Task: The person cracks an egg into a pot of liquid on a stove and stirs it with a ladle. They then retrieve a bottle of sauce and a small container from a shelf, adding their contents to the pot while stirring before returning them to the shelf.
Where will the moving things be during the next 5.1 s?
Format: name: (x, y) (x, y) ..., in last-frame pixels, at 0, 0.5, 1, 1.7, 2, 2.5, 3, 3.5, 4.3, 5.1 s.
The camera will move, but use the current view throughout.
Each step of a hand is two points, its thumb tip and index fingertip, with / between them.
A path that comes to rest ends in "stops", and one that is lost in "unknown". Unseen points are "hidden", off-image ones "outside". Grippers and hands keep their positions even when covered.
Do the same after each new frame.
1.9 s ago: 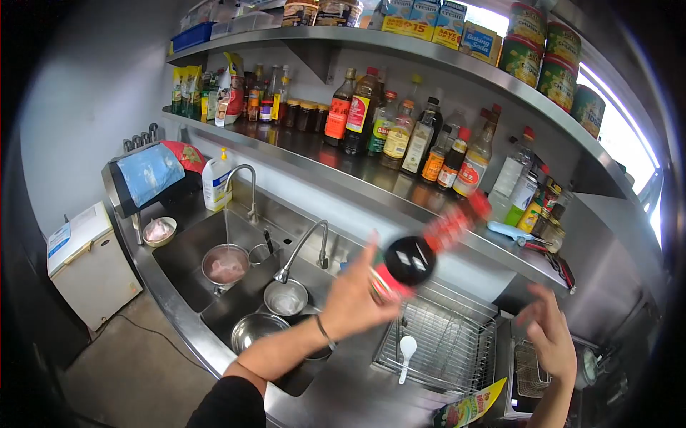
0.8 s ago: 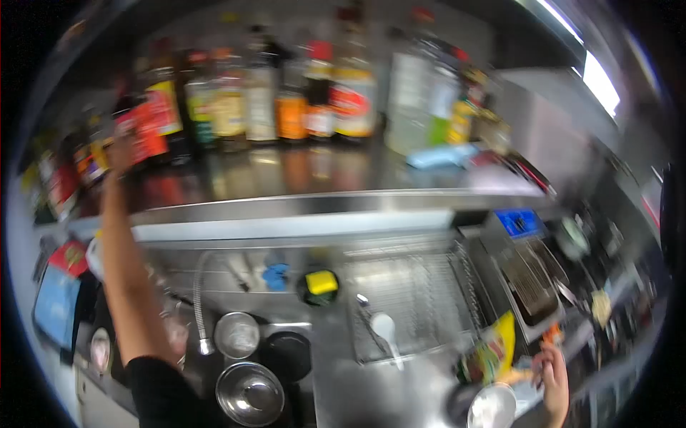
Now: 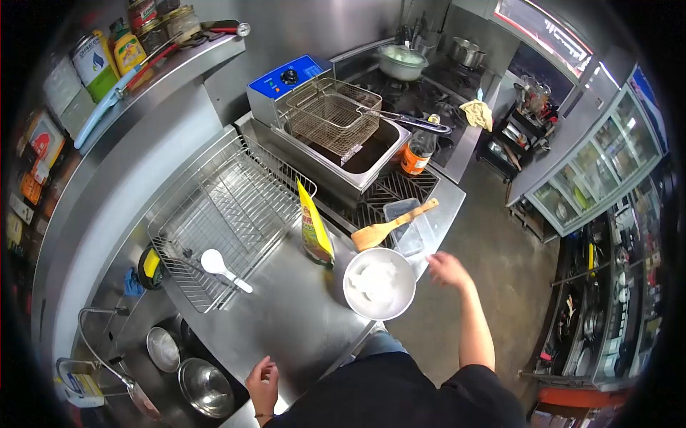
shallow metal bowl: (379, 284) (334, 323) (298, 312) (243, 348) (186, 368) (159, 362) hidden hidden hidden hidden
crumpled white paper towel: (375, 282) (329, 323) (297, 314) (248, 344) (191, 361) (171, 367) outside outside hidden hidden
left hand: (273, 364)/(268, 355) (309, 342)/(294, 338) (315, 366)/(303, 360) outside outside outside outside outside outside outside
right hand: (423, 259)/(425, 258) (394, 293)/(383, 288) (329, 316)/(324, 291) (249, 362)/(238, 357) (194, 373)/(184, 365) (168, 376)/(163, 368) outside outside outside outside

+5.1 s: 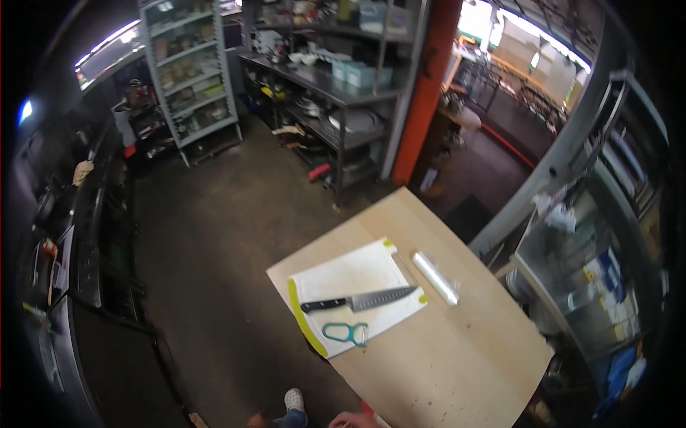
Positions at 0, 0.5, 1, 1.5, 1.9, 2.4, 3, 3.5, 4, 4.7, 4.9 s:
pale yellow cloth: (83, 171) (83, 171) (83, 171) (83, 171) (83, 171) (84, 171) (88, 138) (86, 130) (78, 141) (91, 152) (92, 150)
left hand: (271, 417)/(263, 412) (209, 367)/(209, 369) (168, 312)/(170, 313) (127, 234)/(130, 238) (93, 164)/(87, 166) (87, 175)/(83, 174) (90, 138)/(87, 143) (89, 128)/(82, 131) (78, 141)/(75, 142) (94, 152)/(89, 154) (95, 149)/(90, 151)
right hand: (342, 418)/(336, 416) (281, 314)/(281, 316) (210, 230)/(216, 232) (183, 195)/(186, 195) (166, 169)/(169, 170) (164, 146)/(165, 148) (88, 133)/(86, 135) (87, 118)/(84, 121) (81, 126)/(80, 129) (81, 120)/(82, 122) (82, 117)/(83, 118)

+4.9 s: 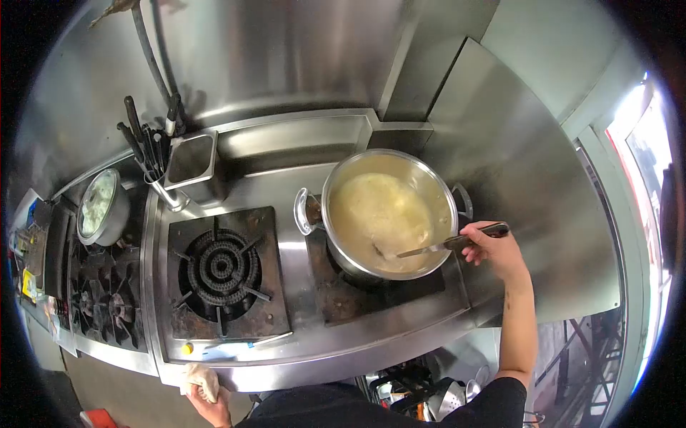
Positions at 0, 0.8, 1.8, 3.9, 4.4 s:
pale yellow cloth: (203, 383) (156, 367) (157, 364) (147, 350) (147, 349)
steel ladle with black handle: (431, 249) (424, 204) (428, 238) (389, 279) (363, 276)
left hand: (214, 391)/(194, 380) (163, 368)/(143, 363) (162, 366)/(142, 361) (145, 368)/(129, 369) unknown
right hand: (466, 227)/(460, 232) (440, 190)/(443, 195) (452, 268)/(448, 262) (403, 305)/(391, 288) unknown

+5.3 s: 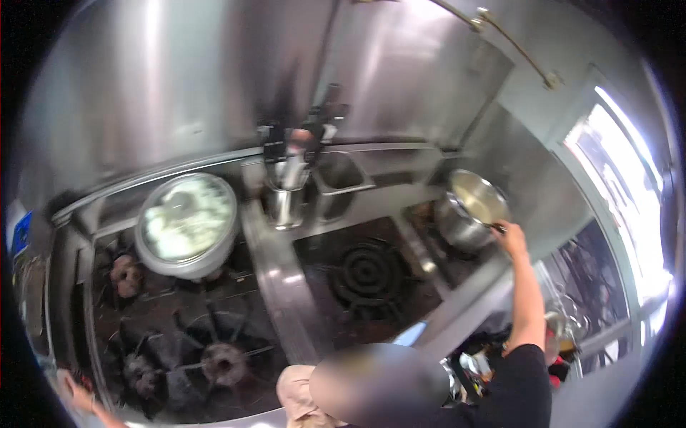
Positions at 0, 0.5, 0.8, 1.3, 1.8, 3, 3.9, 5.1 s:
steel ladle with black handle: (491, 224) (518, 204) (512, 197) (498, 210) (526, 197) (507, 205) (510, 210) (497, 218)
clear bottle of amber sauce with orange label: (66, 385) (156, 377) (458, 225) (490, 220) (494, 215) (492, 217) stops
left hand: (65, 370)/(61, 372) (134, 364)/(97, 346) (418, 259)/(367, 232) (478, 252)/(437, 228) (484, 247)/(450, 224) (483, 250)/(454, 225) (487, 248)/(460, 224) (489, 251)/(465, 230)
right hand: (494, 227)/(496, 221) (523, 214)/(523, 209) (529, 190)/(527, 192) (514, 191)/(512, 199) (533, 204)/(533, 201) (525, 199)/(522, 200) (526, 233)/(525, 227) (514, 193)/(515, 199)

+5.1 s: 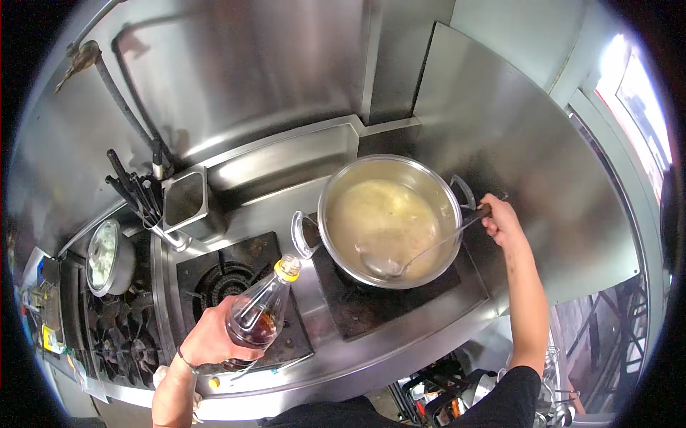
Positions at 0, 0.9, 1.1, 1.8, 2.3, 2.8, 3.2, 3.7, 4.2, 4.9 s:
steel ladle with black handle: (437, 244) (459, 225) (460, 222) (459, 221) (458, 221) (459, 221) (463, 218) (445, 240) (424, 241) (443, 255)
clear bottle of amber sauce with orange label: (257, 314) (299, 288) (300, 286) (301, 284) (301, 284) (303, 284) (302, 270) (233, 354) (248, 385) (246, 392)
left hand: (263, 351)/(248, 303) (301, 319)/(284, 278) (300, 317)/(282, 275) (298, 314)/(281, 278) (297, 314)/(279, 278) (300, 313)/(281, 278) (307, 304)/(286, 252) (265, 381)/(223, 332) (275, 406)/(240, 367) (275, 411)/(236, 376)
right hand: (484, 195)/(483, 208) (531, 182)/(521, 192) (528, 178)/(519, 190) unknown

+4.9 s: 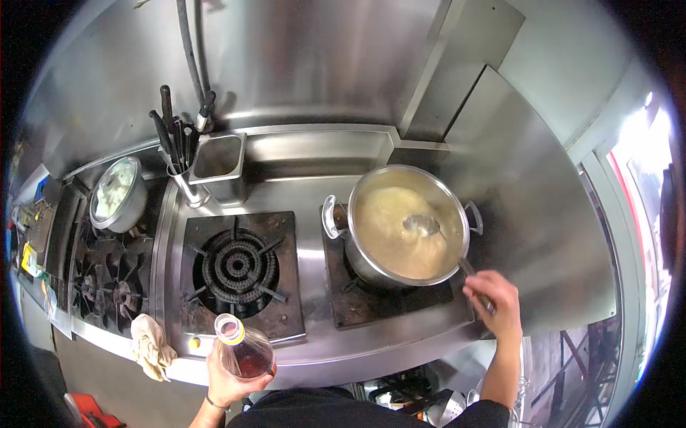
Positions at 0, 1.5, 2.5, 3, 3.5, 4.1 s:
clear bottle of amber sauce with orange label: (245, 351) outside hidden hidden hidden hidden
left hand: (271, 375)/(239, 334) outside unknown
right hand: (470, 287)/(472, 278) (189, 348)/(188, 345) unknown

